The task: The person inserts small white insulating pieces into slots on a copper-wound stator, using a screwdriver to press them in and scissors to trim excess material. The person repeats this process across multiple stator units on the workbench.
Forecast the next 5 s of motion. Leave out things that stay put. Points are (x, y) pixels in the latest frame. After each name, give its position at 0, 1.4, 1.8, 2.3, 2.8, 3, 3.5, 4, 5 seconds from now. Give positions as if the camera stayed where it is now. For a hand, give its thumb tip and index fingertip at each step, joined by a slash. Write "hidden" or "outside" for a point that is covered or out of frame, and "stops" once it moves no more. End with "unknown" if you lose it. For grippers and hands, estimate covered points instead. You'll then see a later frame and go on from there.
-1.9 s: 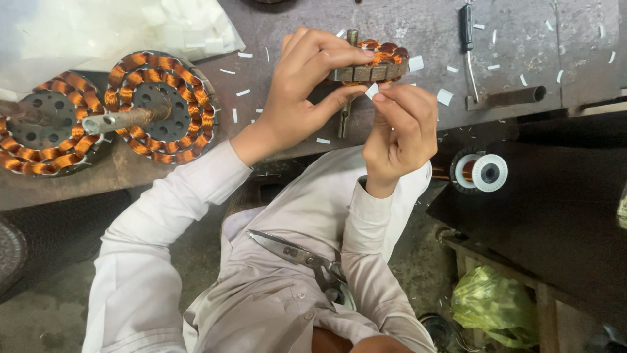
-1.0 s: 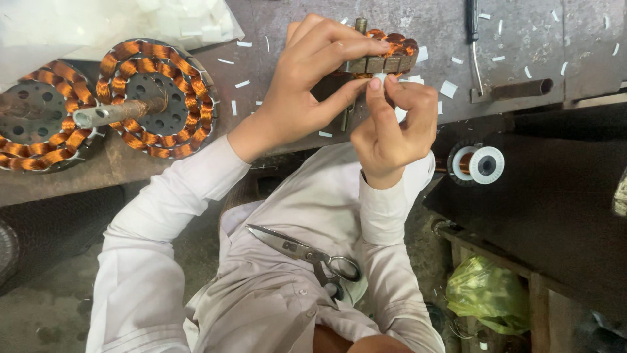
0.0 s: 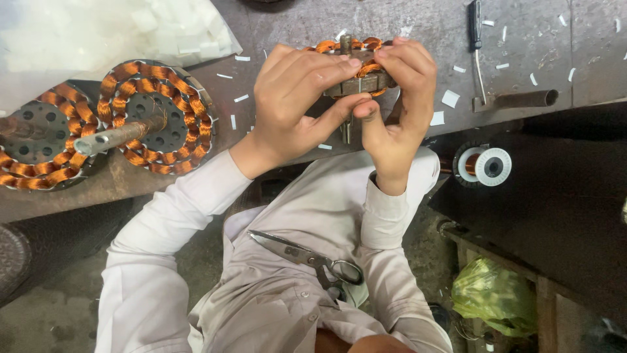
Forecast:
copper-wound stator with shaft: (353, 75) (354, 77) (353, 79) (383, 63) stops
large metal scissors: (312, 260) (312, 260) (312, 260) (312, 260) (307, 262) (294, 266) (353, 254) (359, 236) (354, 227)
small white insulating piece: (437, 119) (437, 119) (437, 119) (437, 119) hidden hidden hidden (349, 223) (360, 211)
left hand: (364, 98)/(351, 70) (359, 105)/(350, 65) (360, 103)/(354, 66) (357, 131)/(353, 109) (418, 136)/(428, 119) (427, 128)/(429, 125) (425, 121)/(456, 114) (345, 231)/(352, 221) (359, 217)/(363, 203)
right hand: (353, 100)/(382, 58) (443, 98)/(452, 90) (456, 114)/(460, 102) (465, 152)/(471, 141) (327, 271)/(321, 271) (307, 287)/(312, 280) (324, 274)/(332, 269) (328, 250)/(345, 234) (330, 245)/(352, 232)

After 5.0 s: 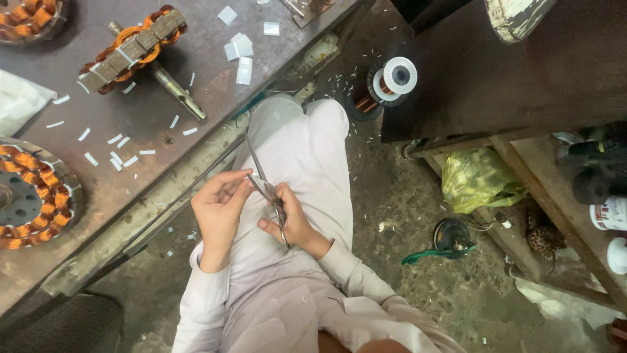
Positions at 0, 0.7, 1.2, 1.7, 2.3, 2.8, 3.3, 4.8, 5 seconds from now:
copper-wound stator with shaft: (132, 52) (132, 52) (132, 52) (132, 52) (132, 52) (132, 52) (132, 52) (132, 52) (109, 36)
large metal scissors: (272, 197) (271, 196) (271, 194) (270, 192) (274, 194) (274, 195) (275, 198) (285, 248) (285, 248)
small white insulating piece: (249, 178) (248, 180) (250, 174) (245, 172) (255, 173) (249, 174) (259, 174) (150, 122) (129, 36)
left hand: (251, 184)/(247, 171) (249, 186)/(246, 173) (252, 183)/(248, 174) (246, 179)/(241, 169) (252, 180)/(248, 169) (251, 180)/(247, 170) (251, 182)/(248, 169) (136, 119)/(144, 107) (90, 63)/(41, 21)
right hand: (257, 223)/(272, 202) (255, 222)/(270, 201) (254, 217)/(273, 198) (258, 212)/(280, 206) (259, 214)/(274, 201) (269, 214)/(280, 207) (257, 219)/(269, 200) (155, 117)/(141, 116) (131, 34)/(123, 23)

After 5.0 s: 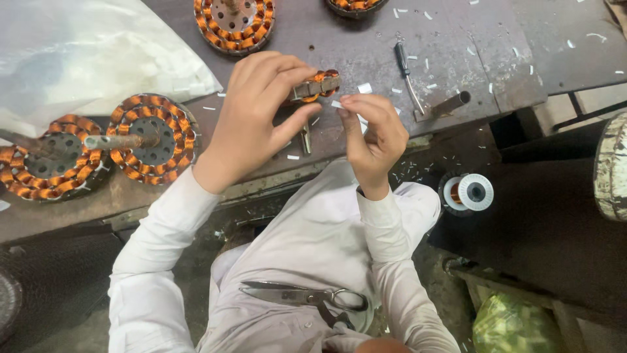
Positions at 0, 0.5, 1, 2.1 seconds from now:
copper-wound stator with shaft: (309, 88) (309, 98) (311, 102) (310, 105)
left hand: (310, 113)/(305, 82) (317, 101)/(318, 73) stops
right hand: (339, 103)/(345, 99) (346, 98)/(346, 94) (337, 105)/(344, 103) (332, 115)/(343, 106)

